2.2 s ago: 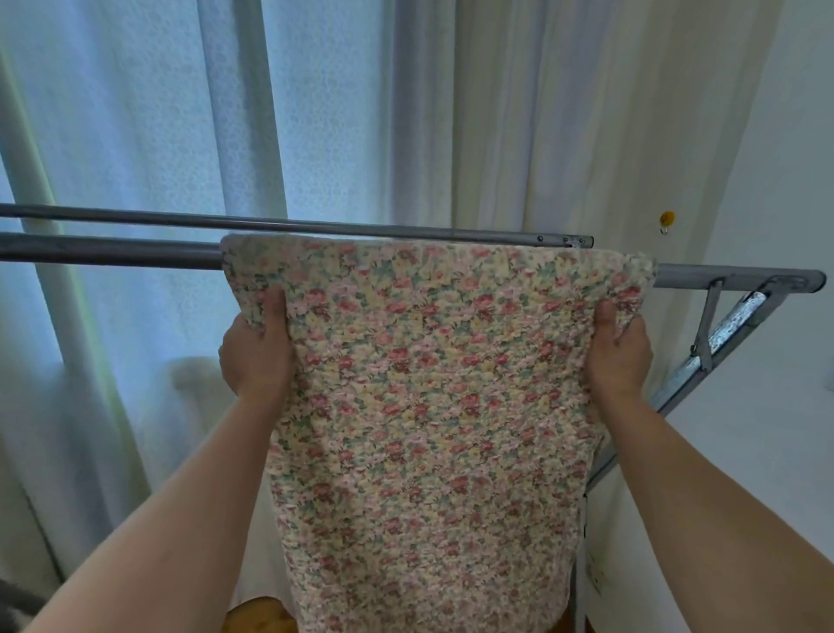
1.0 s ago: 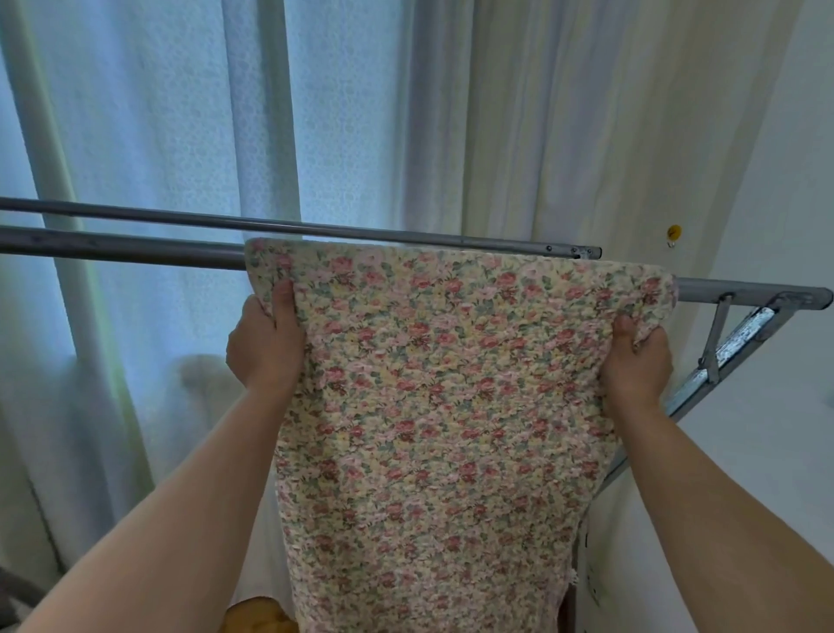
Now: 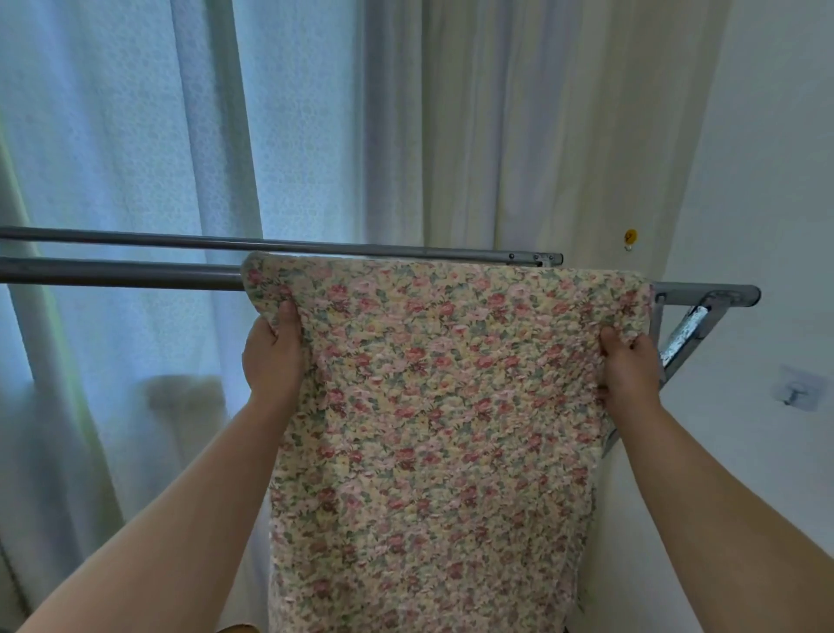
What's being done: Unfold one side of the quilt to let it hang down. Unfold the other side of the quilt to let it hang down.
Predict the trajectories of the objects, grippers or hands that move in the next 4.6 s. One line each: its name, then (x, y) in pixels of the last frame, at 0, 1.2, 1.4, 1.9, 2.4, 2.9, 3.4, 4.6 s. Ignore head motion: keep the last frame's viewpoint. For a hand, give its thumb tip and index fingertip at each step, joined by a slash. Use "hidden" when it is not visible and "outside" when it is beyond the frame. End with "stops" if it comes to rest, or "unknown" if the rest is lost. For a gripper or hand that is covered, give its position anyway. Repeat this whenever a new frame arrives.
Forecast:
floral patchwork quilt: (440, 439) (526, 429) (548, 441) (547, 430) (545, 420) (530, 409) (515, 400) (443, 398)
left hand: (282, 298)/(294, 316) (647, 248)/(597, 287) (645, 264)/(605, 277) (644, 269)/(654, 252) (610, 271)/(615, 260) (583, 284)/(570, 276) (538, 285)/(547, 276) (456, 283)/(463, 263)
right hand: (604, 326)/(606, 321) (627, 297)/(617, 290) (645, 304)/(623, 302) (649, 294)/(653, 291) (648, 299)/(643, 293) (597, 265)/(589, 279) (594, 267)/(594, 289) (501, 262)/(509, 285)

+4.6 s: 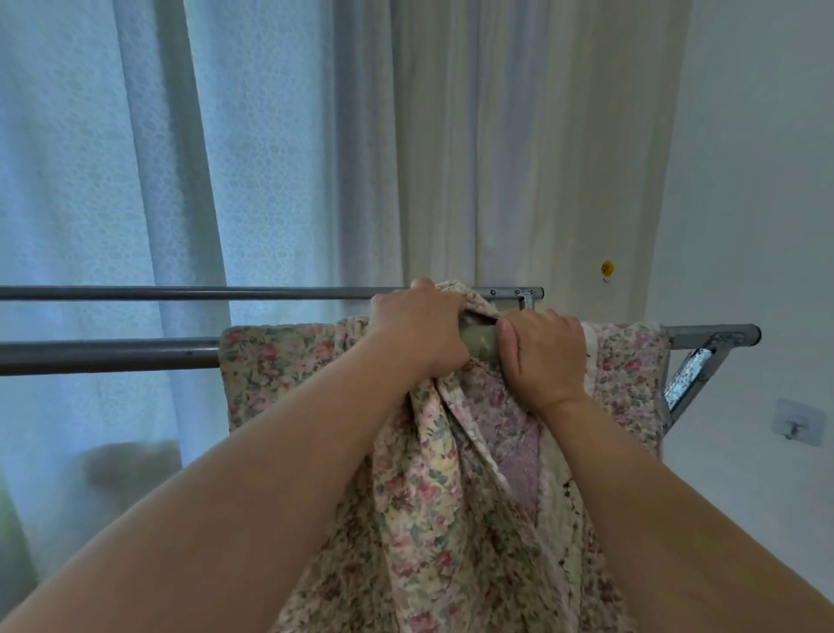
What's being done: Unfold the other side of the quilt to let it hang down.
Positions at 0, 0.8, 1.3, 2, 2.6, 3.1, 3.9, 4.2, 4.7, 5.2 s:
floral patchwork quilt: (450, 476) (422, 500) (386, 504) (311, 517) (264, 541) (196, 537) (124, 559) (90, 558) (20, 576) outside
left hand: (457, 341)/(461, 316) (367, 356)/(369, 330) (352, 339)/(361, 318) (176, 358)/(184, 333) (184, 327)/(190, 316) outside/(23, 288) outside outside outside outside
right hand: (504, 315)/(511, 337) (460, 311)/(466, 329) (395, 313)/(408, 340) (401, 315)/(416, 345) (202, 314)/(234, 341) (224, 313)/(248, 351) (86, 316)/(125, 351) (64, 316)/(121, 343) outside/(6, 345) outside/(15, 351)

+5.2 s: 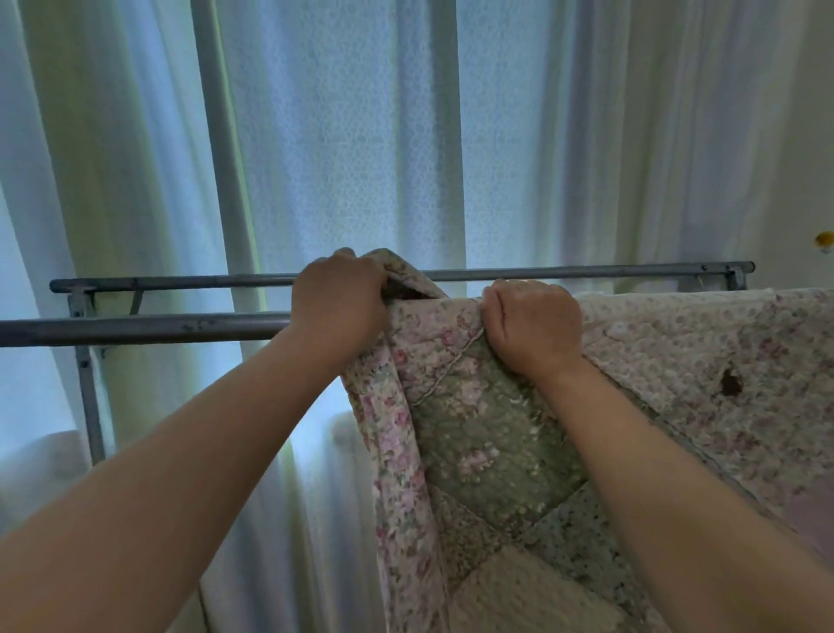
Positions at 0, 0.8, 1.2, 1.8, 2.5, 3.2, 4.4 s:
floral patchwork quilt: (560, 470) (632, 417) (602, 425) (570, 436) (558, 431) (524, 427) (432, 500)
left hand: (368, 283)/(376, 279) (370, 282)/(378, 274) (304, 280)/(313, 280) (343, 287)/(318, 258) (255, 264)/(243, 276) (250, 251)/(230, 263) (213, 357)/(226, 356)
right hand: (494, 284)/(503, 313) (425, 287)/(442, 314) (429, 286)/(445, 312) (370, 285)/(393, 316) (378, 295)/(395, 317) (288, 305)/(330, 314) (232, 389)/(256, 342)

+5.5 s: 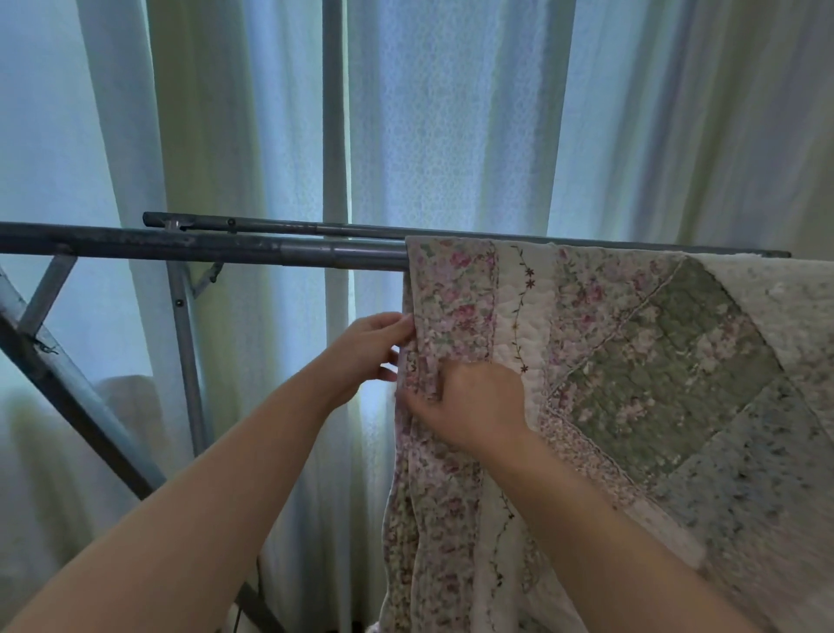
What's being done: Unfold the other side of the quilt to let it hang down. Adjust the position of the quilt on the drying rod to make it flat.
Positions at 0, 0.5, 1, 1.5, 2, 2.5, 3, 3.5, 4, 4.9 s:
floral patchwork quilt: (652, 437) (640, 431) (642, 426) (633, 421) (624, 418) (616, 417) (633, 403) (606, 431) (634, 408) (681, 404)
left hand: (422, 315)/(431, 337) (425, 329)/(428, 349) (427, 324)/(443, 329) (389, 329)/(393, 351) (403, 291)/(413, 298) (397, 296)/(416, 308) (393, 275)/(415, 288) (429, 359)/(428, 350) (456, 298)/(423, 255) (587, 275)/(549, 253)
right hand: (398, 376)/(437, 390) (404, 354)/(427, 358) (404, 374)/(422, 387) (399, 408)/(421, 427) (393, 304)/(418, 326) (392, 305)/(397, 326) (463, 312)/(448, 291) (514, 269)/(510, 251) (518, 269)/(529, 244) (622, 281)/(627, 252)

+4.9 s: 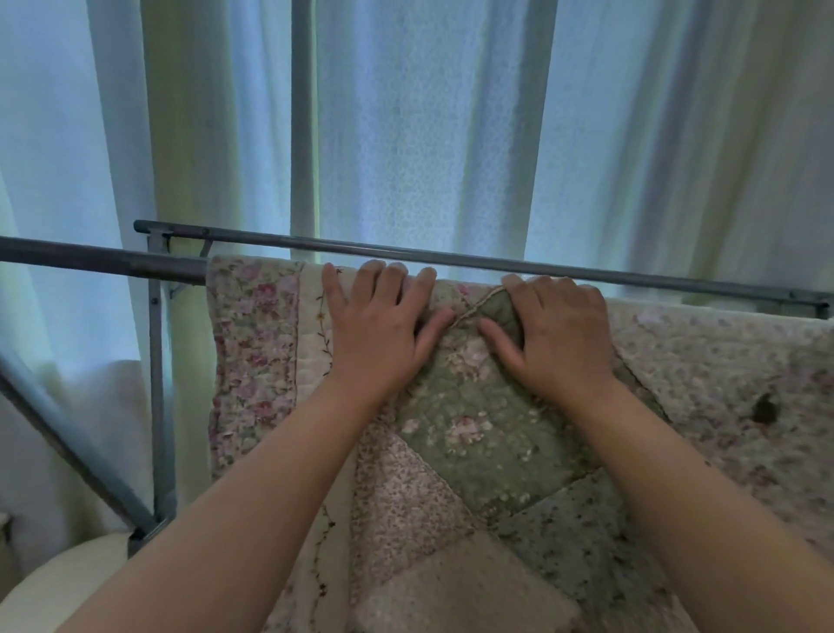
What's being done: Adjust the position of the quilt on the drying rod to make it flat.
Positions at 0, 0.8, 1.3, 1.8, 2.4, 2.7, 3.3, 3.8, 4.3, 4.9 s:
floral patchwork quilt: (534, 463) (587, 457) (687, 475) (722, 479) (746, 467) (833, 503) outside outside outside outside
left hand: (445, 306)/(419, 279) (568, 327)/(537, 289) (682, 336)/(634, 300) (728, 351)/(708, 308) outside/(826, 328) outside outside outside outside outside
right hand: (484, 316)/(512, 284) (615, 329)/(633, 294) (732, 355)/(736, 310) (791, 356)/(795, 313) outside outside outside outside outside outside

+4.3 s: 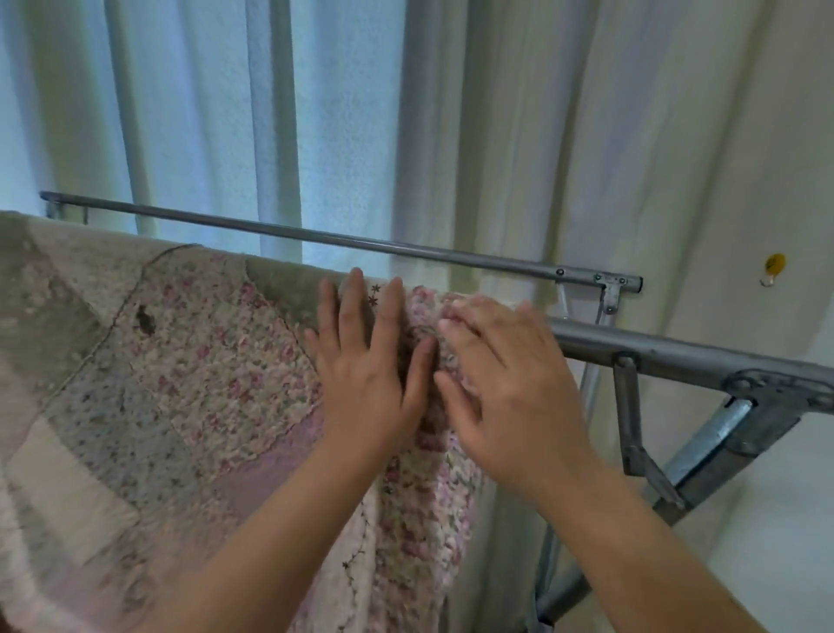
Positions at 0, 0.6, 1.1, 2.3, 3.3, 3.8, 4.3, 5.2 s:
floral patchwork quilt: (208, 418) (232, 445) (210, 463) (206, 480) (207, 469) (212, 472) (218, 470) (227, 486)
left hand: (424, 332)/(391, 278) (466, 410)/(431, 327) (420, 518)/(394, 436) (447, 476)/(447, 429) (471, 463)/(453, 435) (416, 467)/(420, 437) (432, 526)/(425, 479) (472, 414)/(473, 396)
right hand: (445, 364)/(448, 318) (442, 424)/(427, 406) (444, 431)/(421, 433) (484, 357)/(472, 350) (460, 419)/(449, 412) (476, 422)/(454, 427) (485, 455)/(483, 472) (494, 390)/(506, 412)

